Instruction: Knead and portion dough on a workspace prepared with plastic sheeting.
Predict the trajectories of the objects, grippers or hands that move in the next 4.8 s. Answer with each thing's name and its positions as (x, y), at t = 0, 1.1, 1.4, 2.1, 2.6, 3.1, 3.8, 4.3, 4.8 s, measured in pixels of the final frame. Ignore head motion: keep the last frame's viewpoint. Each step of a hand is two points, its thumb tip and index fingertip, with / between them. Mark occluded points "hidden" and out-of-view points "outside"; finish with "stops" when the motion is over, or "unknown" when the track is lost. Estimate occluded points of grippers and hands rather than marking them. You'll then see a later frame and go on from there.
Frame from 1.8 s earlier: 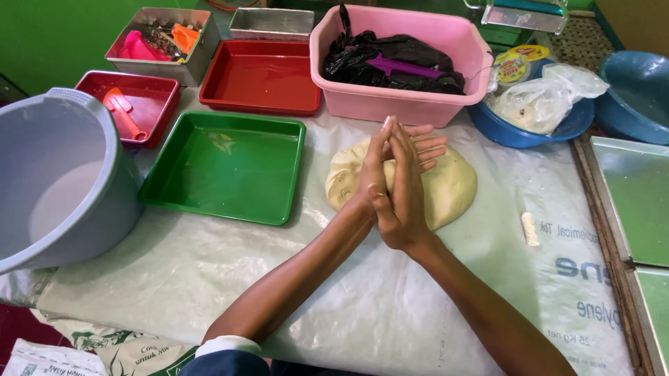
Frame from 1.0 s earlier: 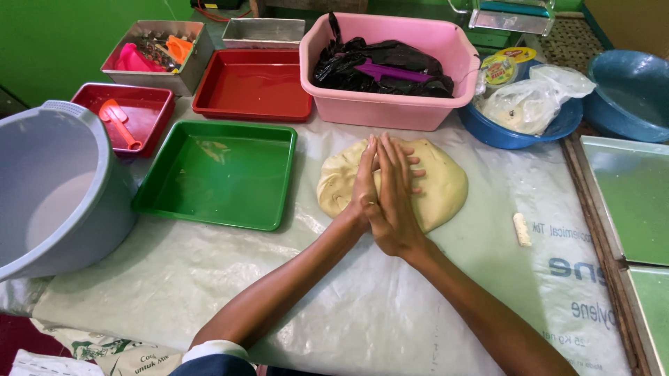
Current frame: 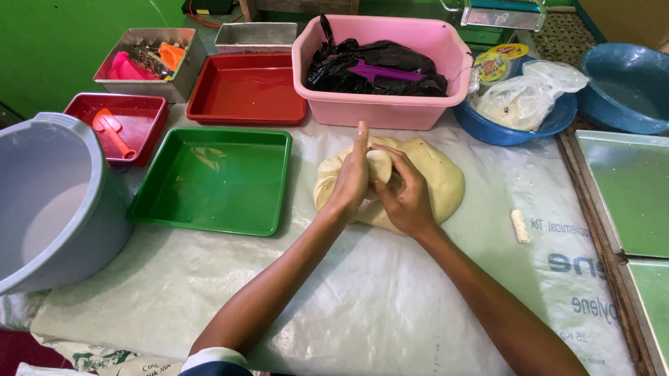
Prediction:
small piece of dough: (379, 166) (380, 171) (380, 168) (375, 167) (373, 166) (367, 175) (365, 177) (356, 172) (390, 170)
left hand: (366, 121)/(381, 148) (379, 159)/(391, 156) (382, 169)/(386, 158) (366, 148)/(376, 134) (374, 153)/(384, 135) (369, 141)/(400, 135) (376, 150)/(363, 186) (378, 153)/(366, 186) (351, 150)/(405, 181)
right hand: (368, 178)/(369, 150) (397, 158)/(390, 156) (380, 182)/(394, 130) (377, 175)/(388, 138) (381, 169)/(382, 150) (371, 179)/(372, 164) (377, 190)/(376, 165) (379, 190)/(377, 165) (391, 173)/(391, 159)

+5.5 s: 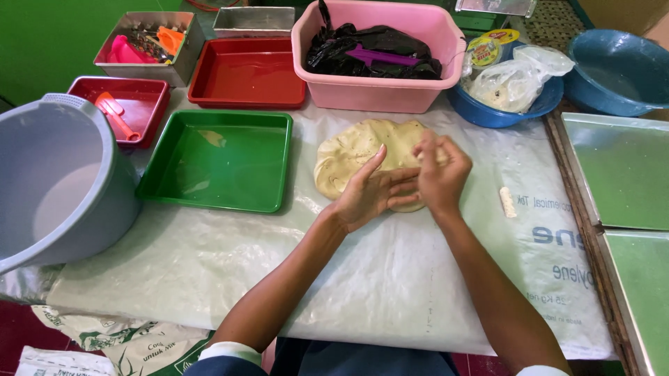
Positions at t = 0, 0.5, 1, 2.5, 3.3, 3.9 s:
small piece of dough: (439, 156) (417, 169) (392, 183) (357, 182) (392, 182) hidden
left hand: (380, 144)/(425, 170) (340, 133)/(376, 129) (371, 162)/(392, 135) (345, 148)/(330, 96) (405, 178)/(379, 125) (375, 172)/(354, 121)
right hand: (425, 138)/(418, 154) (359, 181)/(354, 182) (401, 155)/(396, 121) (368, 186)/(356, 154) (425, 167)/(399, 121) (427, 170)/(378, 124)

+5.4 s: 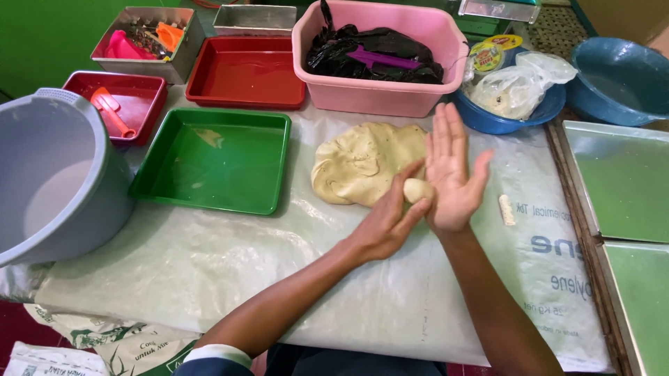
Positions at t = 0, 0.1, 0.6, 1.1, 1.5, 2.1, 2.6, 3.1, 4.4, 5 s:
small piece of dough: (417, 191) (416, 189) (382, 164) (389, 179) (392, 173) (386, 180) (392, 176) (391, 174) (386, 179) (386, 166)
left hand: (428, 207)/(419, 161) (432, 201)/(425, 167) (398, 156)/(395, 163) (397, 166)/(373, 133) (402, 180)/(378, 139) (390, 165)/(368, 137) (393, 178)/(373, 142) (394, 184)/(374, 140) (385, 164)/(369, 138) (387, 164)/(362, 132)
right hand: (493, 154)/(452, 102) (491, 148)/(453, 103) (371, 189)/(378, 135) (369, 191)/(375, 149) (373, 188)/(379, 162) (363, 190)/(372, 162) (369, 186)/(376, 168) (370, 183)/(379, 159) (358, 189)/(365, 160) (368, 181)/(378, 153)

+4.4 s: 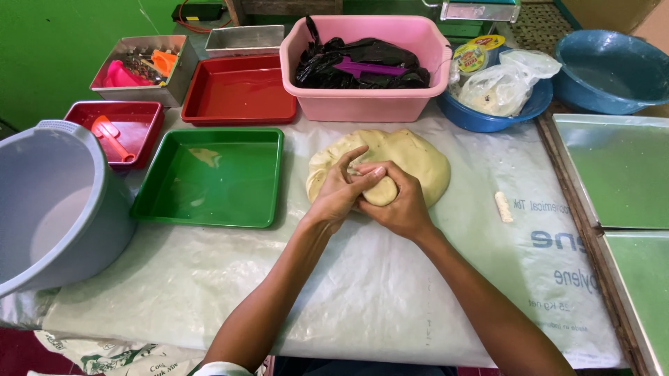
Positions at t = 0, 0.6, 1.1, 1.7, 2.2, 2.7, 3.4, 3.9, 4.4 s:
small piece of dough: (379, 189) (379, 175) (383, 191) (381, 193) (371, 178) (363, 182) (364, 189) (363, 185) (363, 184)
left hand: (378, 174)/(361, 150) (379, 173)/(354, 144) (392, 195)/(374, 145) (385, 189)/(367, 154) (375, 168)/(370, 151) (390, 195)/(378, 159) (392, 203)/(368, 152) (390, 199)/(367, 150) (385, 197)/(365, 148)
right hand: (352, 200)/(357, 171) (362, 192)/(369, 164) (360, 202)/(362, 175) (356, 200)/(357, 178) (357, 196)/(369, 155) (360, 188)/(358, 168) (358, 187)/(353, 176) (356, 195)/(353, 174) (355, 194)/(352, 171)

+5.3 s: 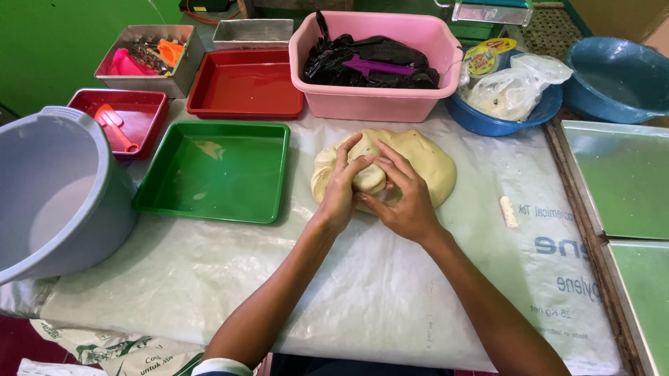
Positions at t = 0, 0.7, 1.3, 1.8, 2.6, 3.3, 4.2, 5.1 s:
small piece of dough: (368, 178) (389, 185) (389, 186) (382, 180) (379, 170) (382, 171) (378, 167) (377, 173)
left hand: (378, 155)/(366, 131) (399, 193)/(374, 139) (391, 180)/(378, 140) (366, 155)/(365, 142) (364, 155)/(362, 142) (367, 160)/(364, 143) (359, 156)/(355, 127) (383, 153)/(387, 162)
right hand: (359, 195)/(368, 159) (365, 193)/(369, 170) (362, 193)/(367, 162) (382, 171)/(372, 161) (384, 169)/(380, 147) (394, 167)/(391, 139) (381, 173)/(386, 146) (363, 183)/(374, 158)

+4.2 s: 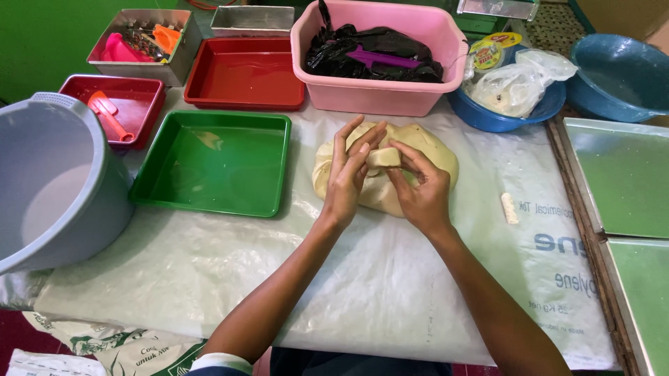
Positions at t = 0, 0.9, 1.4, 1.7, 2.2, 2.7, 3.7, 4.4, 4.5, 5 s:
small piece of dough: (383, 159) (381, 165) (382, 166) (380, 170) (386, 173) (386, 179) (397, 183) (406, 179) (407, 178) (399, 172)
left hand: (365, 147)/(361, 117) (389, 145)/(391, 154) (380, 150)/(389, 147) (392, 161)/(379, 146) (388, 164)/(376, 133) (405, 186)/(381, 129) (402, 190)/(379, 139) (395, 175)/(377, 143) (397, 174)/(380, 143) (384, 156)/(372, 138)
right hand: (386, 165)/(391, 138) (367, 175)/(379, 150) (365, 185)/(384, 139) (366, 178)/(377, 153) (369, 180)/(377, 149) (374, 175)/(371, 153) (371, 191)/(378, 169) (383, 177)/(391, 167) (383, 173)/(393, 165) (372, 175)/(391, 148)

